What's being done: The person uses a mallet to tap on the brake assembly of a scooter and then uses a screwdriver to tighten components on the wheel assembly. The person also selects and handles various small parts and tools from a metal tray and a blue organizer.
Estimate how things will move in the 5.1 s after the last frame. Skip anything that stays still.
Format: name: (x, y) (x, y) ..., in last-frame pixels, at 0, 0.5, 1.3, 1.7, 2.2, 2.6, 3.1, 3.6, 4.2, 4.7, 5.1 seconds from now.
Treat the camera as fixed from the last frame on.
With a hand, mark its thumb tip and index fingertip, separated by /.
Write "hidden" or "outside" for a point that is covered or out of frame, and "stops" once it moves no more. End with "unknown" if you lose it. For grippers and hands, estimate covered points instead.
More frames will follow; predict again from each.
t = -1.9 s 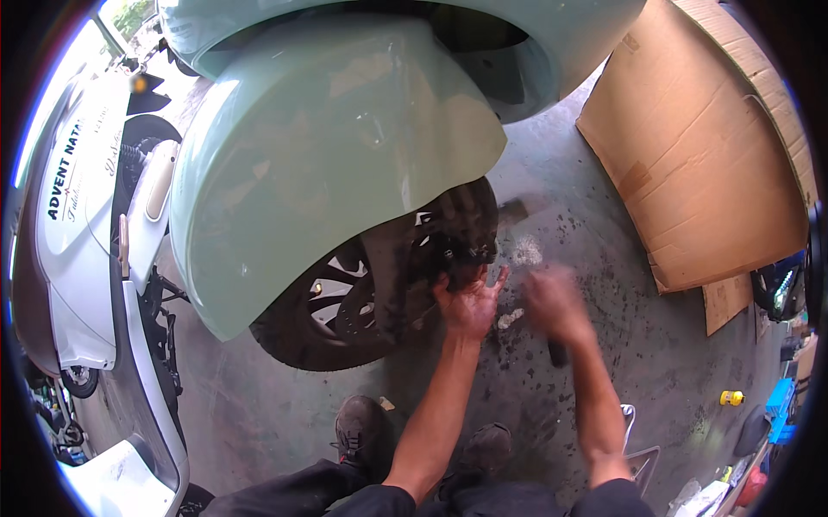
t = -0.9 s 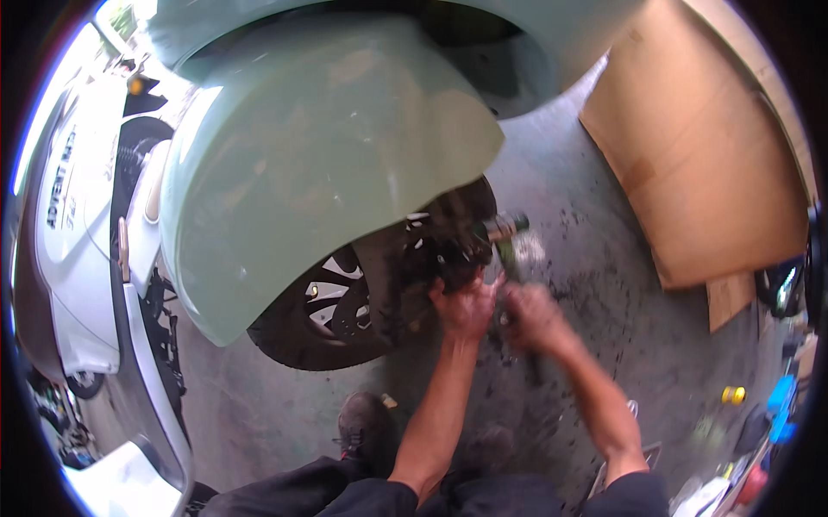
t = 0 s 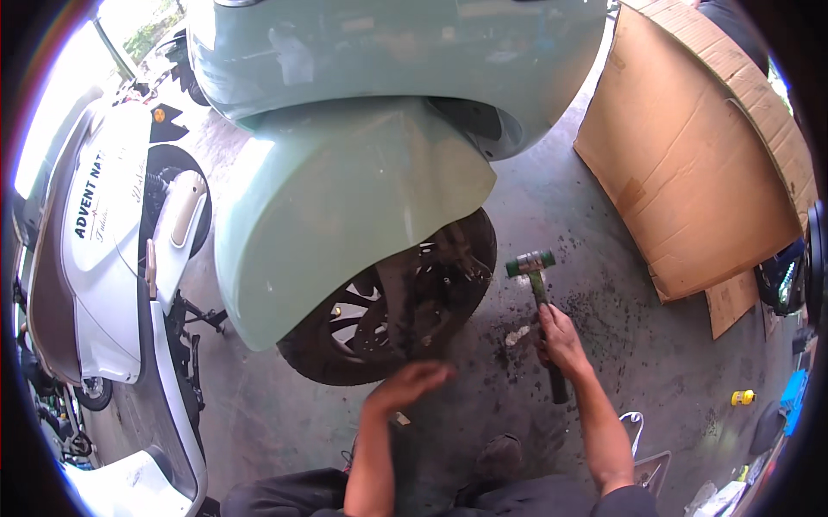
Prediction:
green-headed mallet: (542, 305) (537, 340) (501, 367) (475, 360) (465, 351) (462, 346) (455, 364) (434, 359) (443, 358) (439, 360) (628, 318)
left hand: (434, 365)/(447, 360) (383, 289)/(388, 274) (379, 255)/(388, 258) (384, 232)/(395, 235) (412, 223)/(421, 227) (425, 228)/(432, 231) (436, 230)/(443, 232) (425, 229)/(433, 231) (418, 232)/(427, 233) (414, 234)/(424, 234) (387, 249)/(395, 245)
right hand: (541, 305)/(537, 324) (545, 349)/(551, 352) (502, 375)/(501, 383) (468, 369)/(462, 356) (462, 359)/(453, 355) (454, 353)/(453, 350) (470, 353)/(471, 356) (454, 367)/(447, 361) (452, 358)/(446, 358) (469, 374)/(444, 372) (629, 299)/(611, 303)

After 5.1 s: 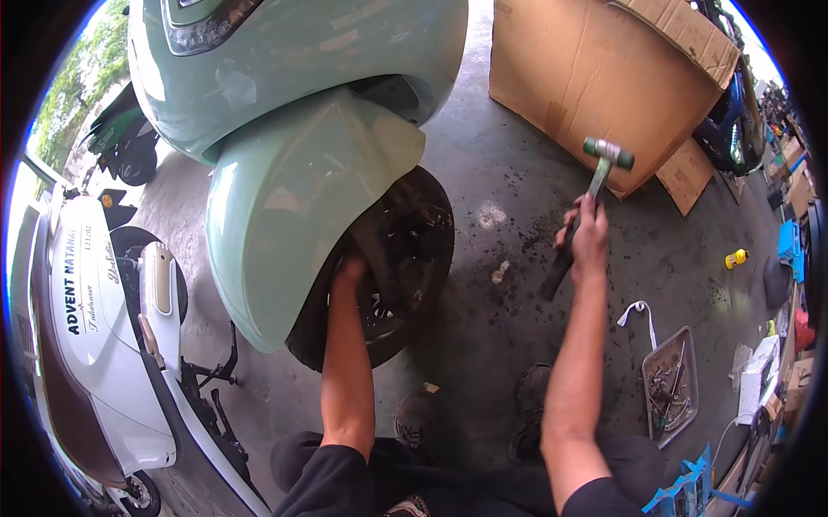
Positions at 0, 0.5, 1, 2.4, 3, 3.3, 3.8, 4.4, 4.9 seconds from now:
green-headed mallet: (589, 204) (548, 282) (520, 299) (520, 299) (539, 293) (573, 174) (565, 167) (547, 190) (595, 172)
left hand: (362, 235)/(368, 231) (310, 356)/(289, 347) (305, 379)/(300, 354) (374, 386)/(382, 383) (441, 256)/(461, 241) (449, 255)/(461, 247) (447, 259)/(458, 252) (439, 260)/(448, 254) (442, 262)/(451, 257)
right hand: (586, 194)/(572, 204) (555, 288)/(559, 285) (426, 160)/(417, 167) (476, 224)/(470, 222) (557, 302)/(557, 295) (578, 174)/(566, 188) (568, 167)/(556, 185) (556, 182)/(540, 200) (589, 166)/(574, 184)

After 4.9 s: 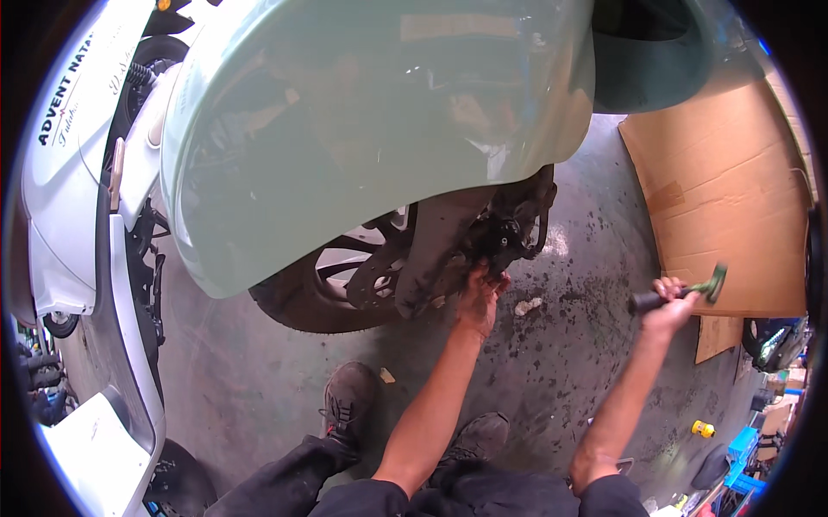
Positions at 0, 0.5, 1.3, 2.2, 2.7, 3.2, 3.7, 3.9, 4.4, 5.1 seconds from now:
green-headed mallet: (686, 292) (671, 282) (682, 313) (552, 295) (671, 314) (627, 276) (572, 269) (656, 303) (632, 277) (529, 282)
left hand: (475, 263)/(486, 262) (461, 260)/(471, 262) (445, 265)/(465, 265) (446, 261)/(467, 265) (442, 261)/(466, 261) (433, 261)/(463, 259) (427, 257)/(458, 256) (443, 258)/(472, 257) (429, 257)/(455, 253) (432, 268)/(451, 261)
right hand: (678, 276)/(654, 281) (681, 283)/(662, 289) (689, 316)/(674, 308) (611, 299)/(593, 312) (674, 312)/(659, 307) (635, 288)/(612, 292) (581, 282)/(565, 302) (639, 291)/(616, 294) (641, 287)/(617, 283) (568, 285)/(556, 304)

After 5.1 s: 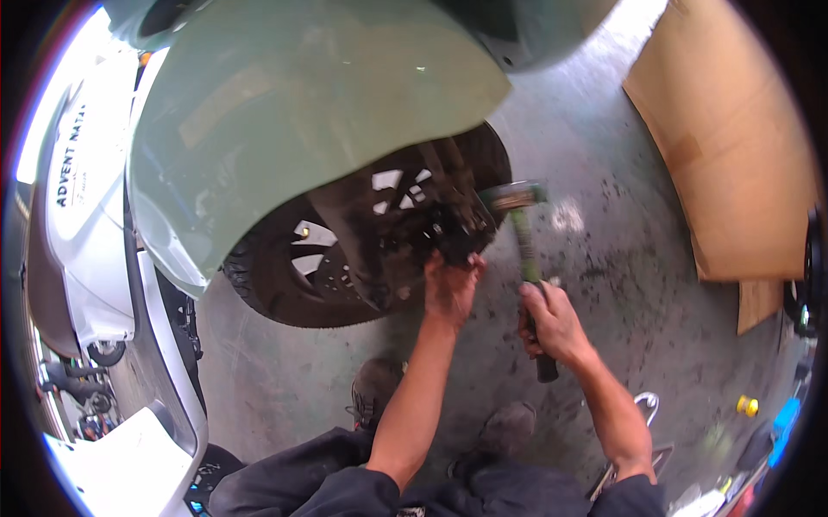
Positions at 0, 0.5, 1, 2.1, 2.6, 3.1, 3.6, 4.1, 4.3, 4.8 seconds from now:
green-headed mallet: (529, 265) (511, 268) (518, 265) (638, 244) (574, 305) (508, 345) (496, 293) (523, 315) (518, 270) (533, 272)
left hand: (434, 260)/(456, 250) (436, 259)/(455, 249) (429, 243)/(450, 232) (434, 256)/(456, 242) (398, 309)/(406, 292) (349, 306)/(381, 276) (334, 297)/(378, 276) (342, 305)/(385, 280) (342, 307)/(377, 282) (339, 305)/(385, 279)
right hand: (576, 264)/(566, 286) (544, 278)/(543, 291) (552, 275)/(543, 299) (624, 246)/(604, 268) (553, 325)/(555, 308) (503, 362)/(500, 339) (501, 332)/(476, 305) (532, 333)/(505, 323) (532, 308)/(507, 292) (541, 294)/(511, 277)

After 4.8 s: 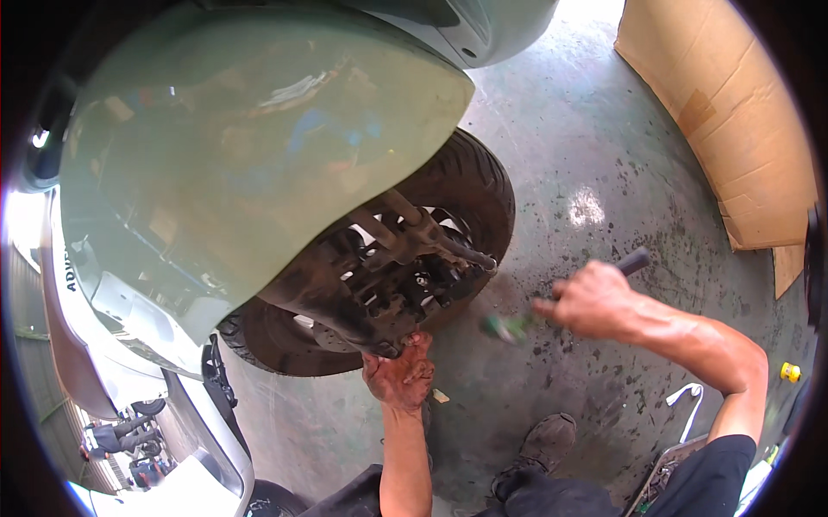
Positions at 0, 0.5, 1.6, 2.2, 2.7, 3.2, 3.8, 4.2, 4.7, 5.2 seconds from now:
green-headed mallet: (546, 305) (520, 287) (571, 413) outside (651, 470) stops
metal parts tray: (673, 472) (673, 472) (673, 472) (673, 472) (668, 470) (642, 418) (638, 414) (644, 414) stops
left hand: (355, 350)/(399, 316) (357, 352)/(400, 313) (337, 345)/(387, 277) (356, 278)/(393, 249) (439, 306)/(466, 300) (568, 354)/(574, 348) (605, 399)/(614, 398) (615, 395)/(622, 396) (633, 393)/(645, 393) (618, 391)/(630, 390)
right hand: (566, 309)/(532, 295) (564, 302)/(532, 294) (554, 430)/(563, 418) (624, 513)/outside (646, 433)/(648, 436) (618, 410)/(622, 405) (658, 410)/(669, 405) (659, 406)/(672, 396) (668, 432)/(671, 430) (667, 429)/(675, 423)

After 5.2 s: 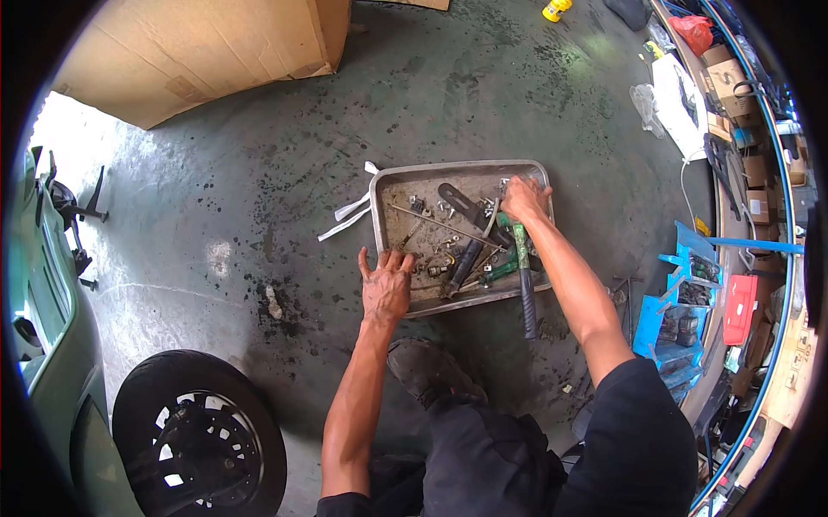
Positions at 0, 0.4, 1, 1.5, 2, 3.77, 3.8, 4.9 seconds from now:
green-headed mallet: (524, 262) (524, 262) (524, 262) (524, 262) (524, 262) (524, 262) (524, 262) (668, 370)
small metal bolt: hidden hidden (439, 292) (444, 296) (415, 292) (453, 297) (455, 296) (349, 319)
left hand: (404, 275)/(411, 259) (402, 266)/(406, 261) (438, 292)/(437, 288) (440, 299)/(439, 294) (414, 296)/(421, 289) (453, 294)/(455, 293) (452, 295)/(455, 294) (348, 318)/(352, 319)
right hand: (510, 204)/(512, 189) (507, 208)/(510, 193) (485, 228)/(487, 224) (454, 297)/(452, 289) (487, 280)/(489, 273) (505, 315)/(530, 280) (523, 306)/(556, 278) (657, 373)/(656, 375)

